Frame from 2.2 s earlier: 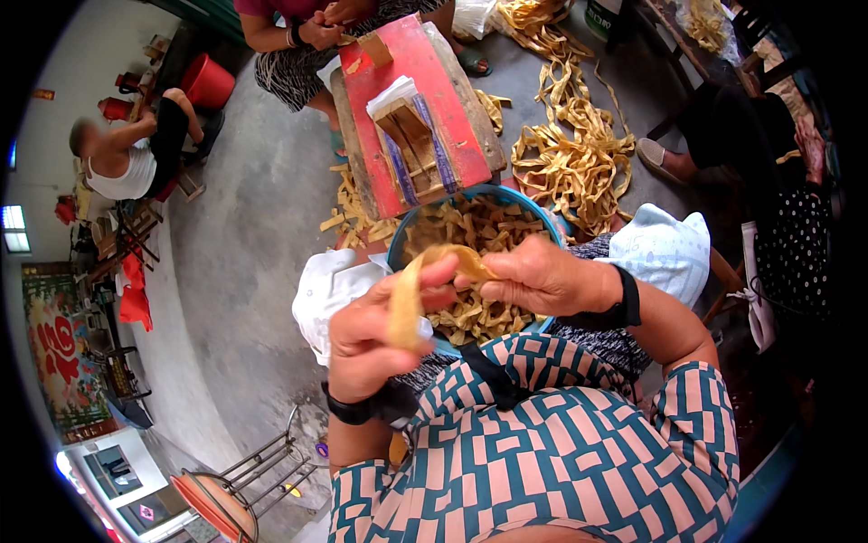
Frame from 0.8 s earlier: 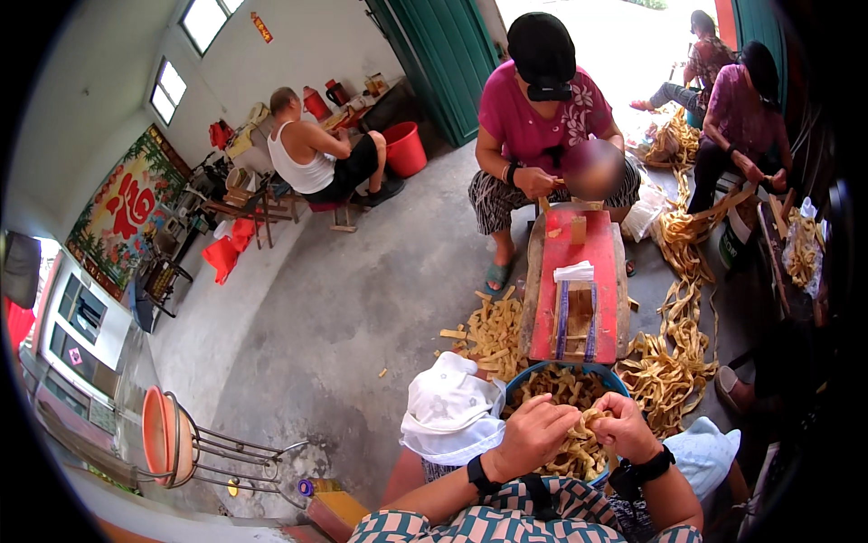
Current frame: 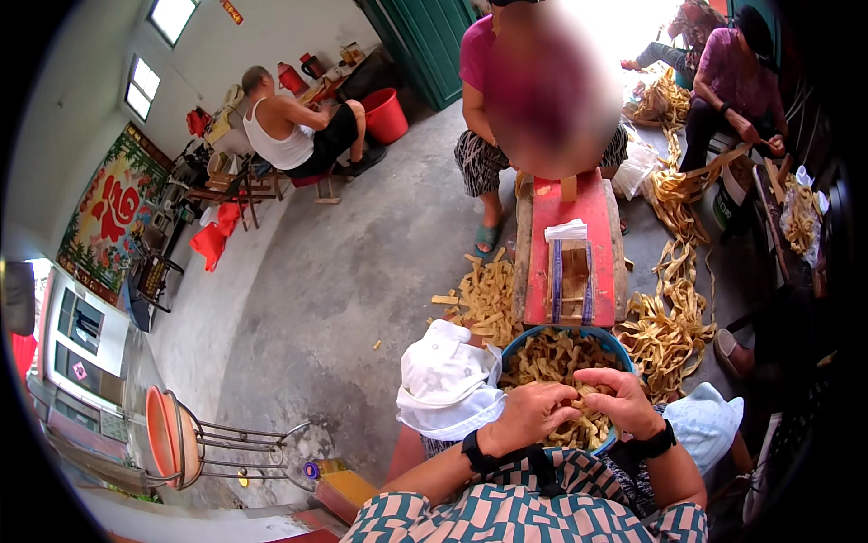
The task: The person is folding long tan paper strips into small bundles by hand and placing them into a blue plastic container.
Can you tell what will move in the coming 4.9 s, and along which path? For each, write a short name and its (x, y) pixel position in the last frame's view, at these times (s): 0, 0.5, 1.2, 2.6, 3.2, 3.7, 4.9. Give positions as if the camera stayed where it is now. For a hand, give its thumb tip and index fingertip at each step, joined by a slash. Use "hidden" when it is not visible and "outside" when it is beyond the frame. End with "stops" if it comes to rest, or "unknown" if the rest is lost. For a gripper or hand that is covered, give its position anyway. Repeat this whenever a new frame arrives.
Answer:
tan paper strip: (586, 394) (582, 398) (589, 383) (584, 281) (627, 305) (588, 388) (573, 414)
left hand: (577, 410)/(575, 395) (563, 401)/(558, 412) (533, 349)/(540, 365) (559, 285)/(557, 286) (544, 332)/(551, 327) (568, 401)/(577, 388) (529, 416)/(540, 430)
right hand: (584, 401)/(577, 376) (594, 397)/(584, 374) (614, 389)/(622, 389) (615, 288)/(616, 288) (623, 320)/(619, 317) (582, 397)/(581, 398) (606, 418)/(613, 403)

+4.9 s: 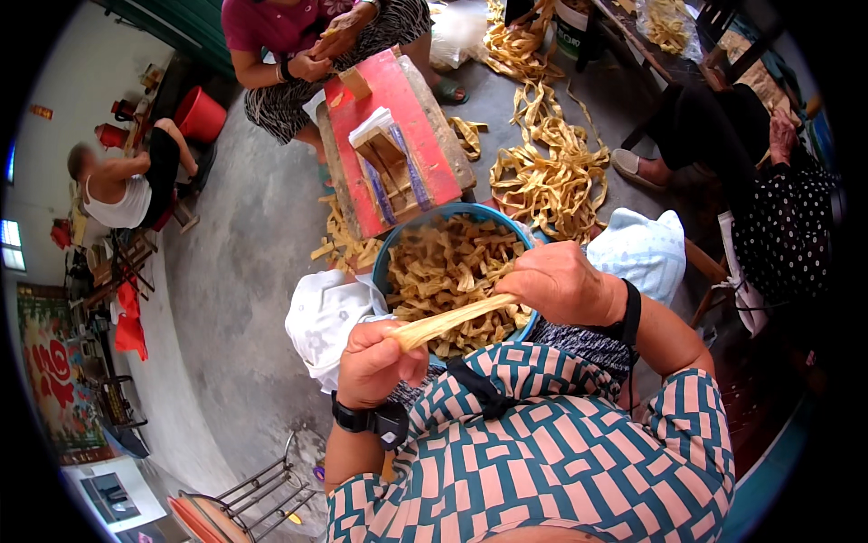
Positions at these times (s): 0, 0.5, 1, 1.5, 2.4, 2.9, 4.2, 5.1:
tan paper strip: (452, 319) (466, 299) (474, 276) (466, 280) (452, 290) (439, 282) (460, 293) (407, 170)
left hand: (397, 346)/(421, 354) (471, 337)/(471, 323) (458, 301)/(462, 289) (461, 307)/(458, 297) (409, 294)/(410, 304) (372, 278)/(403, 282) (451, 309)/(443, 283) (371, 194)/(372, 195)
right hand: (503, 303)/(497, 284) (477, 314)/(481, 335) (484, 275)/(465, 282) (471, 279)/(461, 264) (485, 290)/(470, 275) (483, 280)/(488, 275) (490, 288)/(488, 284) (428, 159)/(436, 158)

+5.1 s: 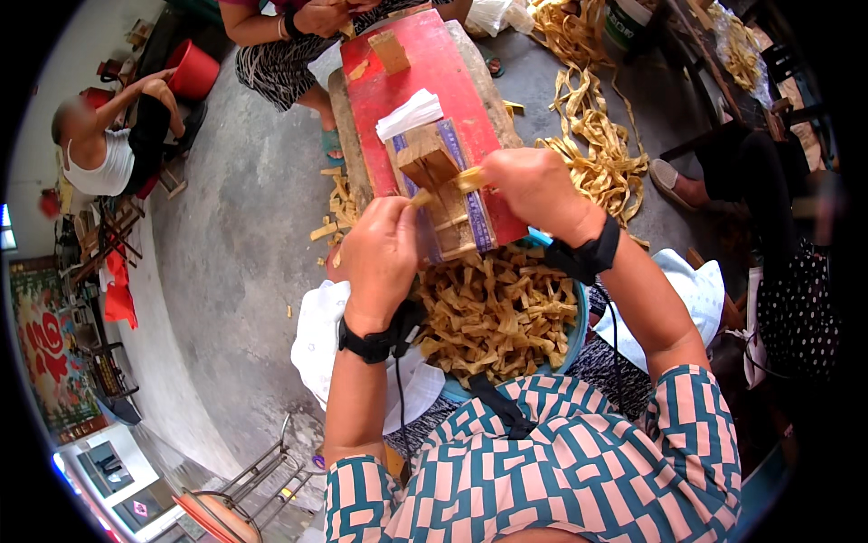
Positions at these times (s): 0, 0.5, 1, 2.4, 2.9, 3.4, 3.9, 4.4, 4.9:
tan paper strip: (458, 183) (505, 354) hidden hidden hidden hidden hidden hidden hidden
long tan paper strip: hidden hidden hidden (560, 222) (612, 161) (534, 332) (542, 375) (563, 344) (620, 354)
small knotted tan paper bundle: hidden hidden hidden (478, 305) (505, 302) hidden hidden hidden hidden
left hand: (410, 212)/(410, 211) (497, 357)/(497, 346) (447, 324)/(434, 288) (465, 321)/(459, 324) (485, 313)/(482, 308) (505, 398)/(501, 394) (511, 466)/(517, 458) (517, 428)/(520, 400) (456, 436)/(450, 430)
right hand: (487, 172)/(496, 172) (511, 351)/(518, 344) (614, 210)/(610, 204) (551, 246)/(558, 235) (607, 182)/(590, 178) (509, 409)/(513, 390) (522, 460)/(528, 448) (529, 425)/(544, 411) (761, 247)/(739, 254)

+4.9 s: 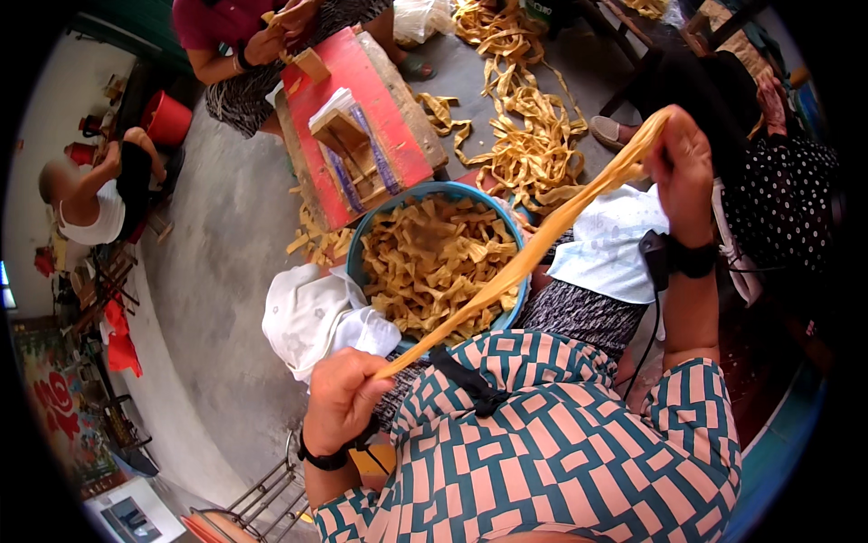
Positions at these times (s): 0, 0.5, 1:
long tan paper strip: (532, 251) (442, 259) (444, 320)
left hand: (392, 377)/(387, 373) (395, 324)/(407, 329) (412, 353)/(414, 362)
right hand: (672, 116)/(653, 135) (515, 215)/(500, 173) (462, 285)/(437, 266)

